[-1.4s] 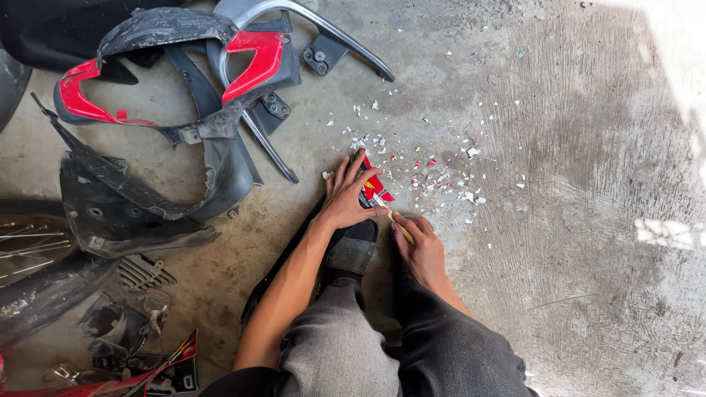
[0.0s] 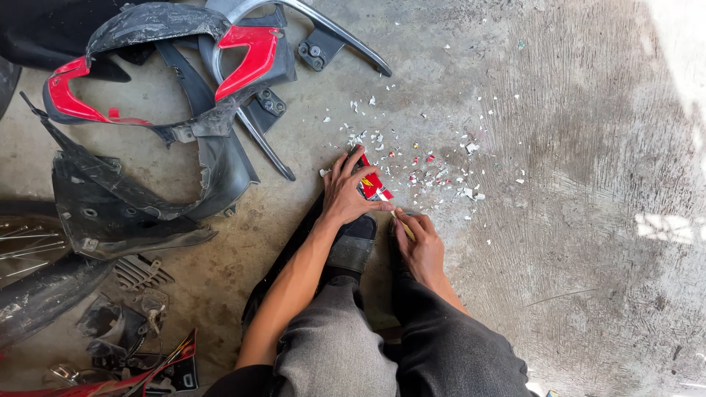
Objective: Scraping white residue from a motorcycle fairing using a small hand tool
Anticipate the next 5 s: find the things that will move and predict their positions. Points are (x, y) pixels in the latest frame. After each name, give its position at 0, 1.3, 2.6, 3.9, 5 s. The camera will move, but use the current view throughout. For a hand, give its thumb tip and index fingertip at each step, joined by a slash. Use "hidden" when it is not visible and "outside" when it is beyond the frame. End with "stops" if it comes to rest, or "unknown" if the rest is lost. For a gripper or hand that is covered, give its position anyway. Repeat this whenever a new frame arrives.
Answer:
small yellow-handled scraper knife: (400, 223) (403, 222) (399, 226) (411, 223) (396, 183)
long black fairing with red decal tip: (370, 187) (370, 187) (369, 188) (367, 186) (370, 168)
left hand: (394, 209)/(378, 174) (397, 207)/(377, 177) (391, 210)/(376, 175) (395, 207)/(373, 175) (393, 185)/(382, 148)
right hand: (395, 223)/(394, 212) (397, 223)/(397, 212) (392, 227)/(391, 215) (404, 221)/(406, 212) (404, 192)/(394, 182)

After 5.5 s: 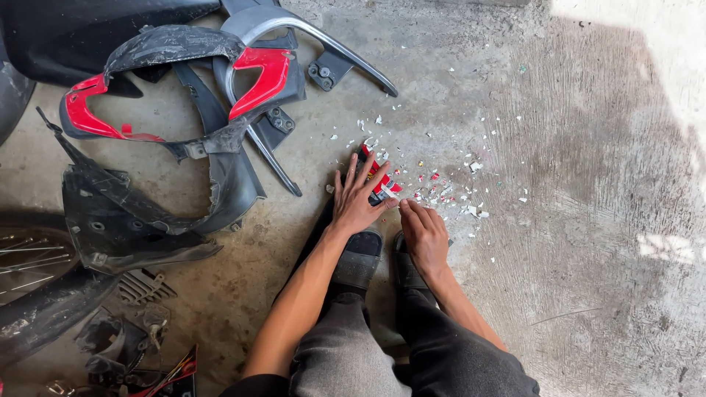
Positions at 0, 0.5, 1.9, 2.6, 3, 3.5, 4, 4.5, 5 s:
small yellow-handled scraper knife: (399, 201) (401, 202) (400, 203) (409, 200) (400, 205) (398, 206) (415, 201) (397, 205) (397, 204)
left hand: (399, 201)/(390, 164) (401, 201)/(390, 169) (406, 201)/(389, 178) stops
right hand: (403, 210)/(399, 202) (403, 210)/(399, 203) (403, 210)/(401, 207) (410, 207)/(408, 204) (402, 212)/(401, 207) (402, 212)/(399, 207) (415, 205)/(414, 201) (400, 211)/(398, 207) (401, 211)/(398, 207)

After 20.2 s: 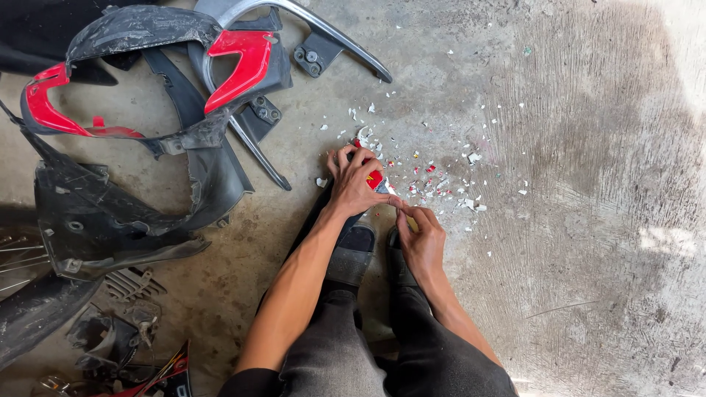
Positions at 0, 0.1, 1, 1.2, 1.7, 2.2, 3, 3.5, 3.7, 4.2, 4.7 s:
small yellow-handled scraper knife: (400, 204) (400, 204) (398, 199) (398, 199) (404, 206) (422, 208) (402, 204) (402, 205) (422, 207) (397, 199) (423, 193)
right hand: (399, 212)/(398, 212) (399, 212)/(398, 211) (397, 210)/(399, 210) (397, 210)/(398, 209) (400, 209)/(400, 209) (417, 204)/(416, 202) (400, 211)/(399, 211) (400, 212)/(400, 210) (417, 205)/(416, 204) (397, 208)/(400, 207) (423, 193)/(420, 192)

